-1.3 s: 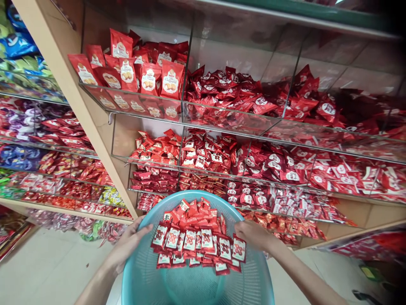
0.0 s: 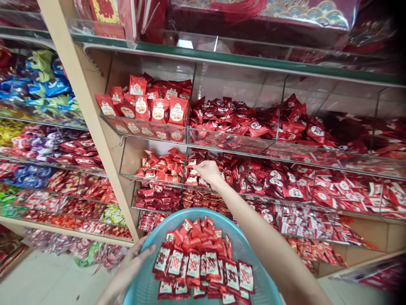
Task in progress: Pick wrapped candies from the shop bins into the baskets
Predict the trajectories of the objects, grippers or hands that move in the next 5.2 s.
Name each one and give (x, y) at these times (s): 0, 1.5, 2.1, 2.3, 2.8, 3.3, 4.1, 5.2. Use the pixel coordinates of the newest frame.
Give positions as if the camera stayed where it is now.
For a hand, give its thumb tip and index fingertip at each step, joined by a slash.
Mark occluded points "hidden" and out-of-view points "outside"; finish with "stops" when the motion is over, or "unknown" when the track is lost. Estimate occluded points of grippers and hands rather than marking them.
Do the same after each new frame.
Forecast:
teal plastic basket: (203, 271) (204, 284) (201, 282) (201, 280) (201, 269) (201, 267) (203, 270) (203, 276)
red candy with white label: hidden (240, 260) (245, 267) (244, 274) stops
red candy with white label: hidden hidden hidden hidden hidden hidden (222, 176) (220, 187)
right hand: (193, 165)/(197, 171) (249, 260)/(259, 272) (238, 275)/(244, 286) (233, 284)/(239, 296) (228, 214)/(232, 222) (203, 151)/(203, 155) (225, 168)/(227, 170) (230, 192)/(229, 192)

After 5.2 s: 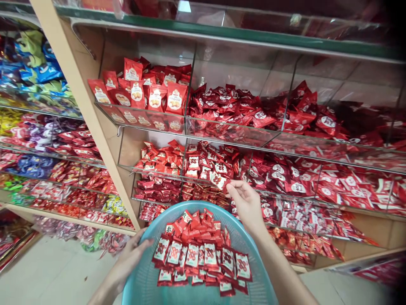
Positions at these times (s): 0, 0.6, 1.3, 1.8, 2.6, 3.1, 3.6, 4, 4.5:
teal plastic basket: (200, 265) (200, 270) (198, 273) (199, 267) (198, 254) (197, 247) (199, 248) (193, 256) (195, 265)
red candy with white label: (218, 180) (214, 201) (219, 254) stops
red candy with white label: hidden hidden hidden hidden hidden hidden hidden (187, 189) (179, 217)
left hand: (155, 238)/(155, 228) (157, 237)/(155, 228) (157, 236)/(157, 227) (156, 237)/(156, 228) (153, 236)/(154, 227) (152, 237)/(153, 228) (153, 237)/(154, 228) (159, 223)/(161, 215) (181, 228)/(183, 237)
right hand: (229, 185)/(228, 185) (226, 202)/(225, 203) (220, 240)/(221, 243) (217, 199)/(225, 211) (210, 158)/(210, 154) (203, 140)/(205, 136) (214, 142)/(211, 141) (201, 185)/(199, 189) (190, 207)/(188, 213)

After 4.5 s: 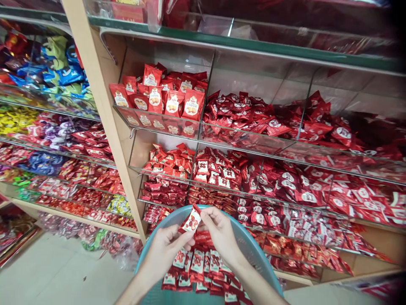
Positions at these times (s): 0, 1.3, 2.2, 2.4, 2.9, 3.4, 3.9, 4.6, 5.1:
teal plastic basket: (208, 269) (208, 269) (209, 251) (210, 251) (208, 267) (208, 267) (205, 272) stops
red candy with white label: (192, 221) (208, 256) (210, 254) (210, 254) (210, 254) (210, 254) hidden hidden hidden
red candy with white label: hidden hidden hidden hidden (218, 219) (212, 228) (207, 247) (195, 250) (196, 250)
left hand: (193, 233)/(193, 242) (160, 232)/(161, 231) (165, 235)/(164, 236) (164, 236)/(165, 237) (190, 228)/(194, 229) (162, 226)/(161, 222) (164, 235)/(166, 229) (164, 234)/(166, 229) (163, 235)/(162, 226)
right hand: (202, 211)/(199, 218) (216, 240)/(215, 244) (239, 150)/(236, 145) (237, 155)/(233, 150) (214, 221)/(208, 209) (212, 221)/(210, 226) (212, 252)/(210, 246) (196, 250)/(195, 240) (195, 246)/(196, 239)

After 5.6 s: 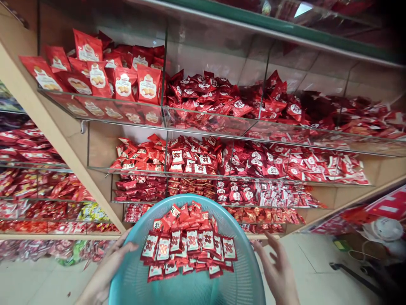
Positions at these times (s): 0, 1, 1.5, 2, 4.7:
teal plastic basket: (187, 259) (196, 263) (230, 280) (275, 272) (373, 246)
left hand: (141, 246)/(142, 230) (149, 248)/(154, 227) (179, 248)/(180, 228) (221, 243)/(213, 227) unknown

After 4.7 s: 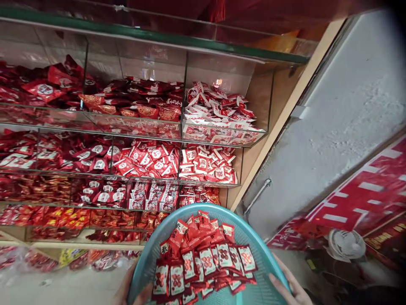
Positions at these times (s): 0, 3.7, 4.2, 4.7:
teal plastic basket: (206, 268) (88, 282) (93, 278) (104, 263)

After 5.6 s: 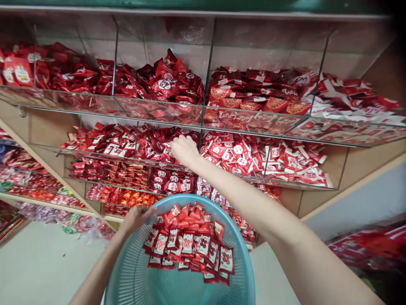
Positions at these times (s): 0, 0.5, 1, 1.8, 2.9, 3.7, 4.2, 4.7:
teal plastic basket: (181, 261) (181, 261) (184, 263) (195, 267) (217, 274) (214, 244) (215, 260) (217, 269)
dark red candy with round label: (173, 152) (159, 224) (151, 284) (167, 285) (181, 287) (178, 279) (175, 272) (175, 272)
dark red candy with round label: hidden hidden hidden hidden hidden (173, 147) (178, 189) (187, 271)
left hand: (155, 209)/(141, 216) (156, 208)/(143, 216) (154, 209)/(142, 216) (162, 212)/(149, 219) (177, 212)/(166, 220) stops
right hand: (173, 148)/(173, 149) (165, 219)/(165, 224) (149, 281)/(154, 275) (257, 287)/(250, 266) (187, 299)/(186, 284) (178, 157)/(174, 154) (180, 180)/(179, 184) (195, 279)/(198, 275)

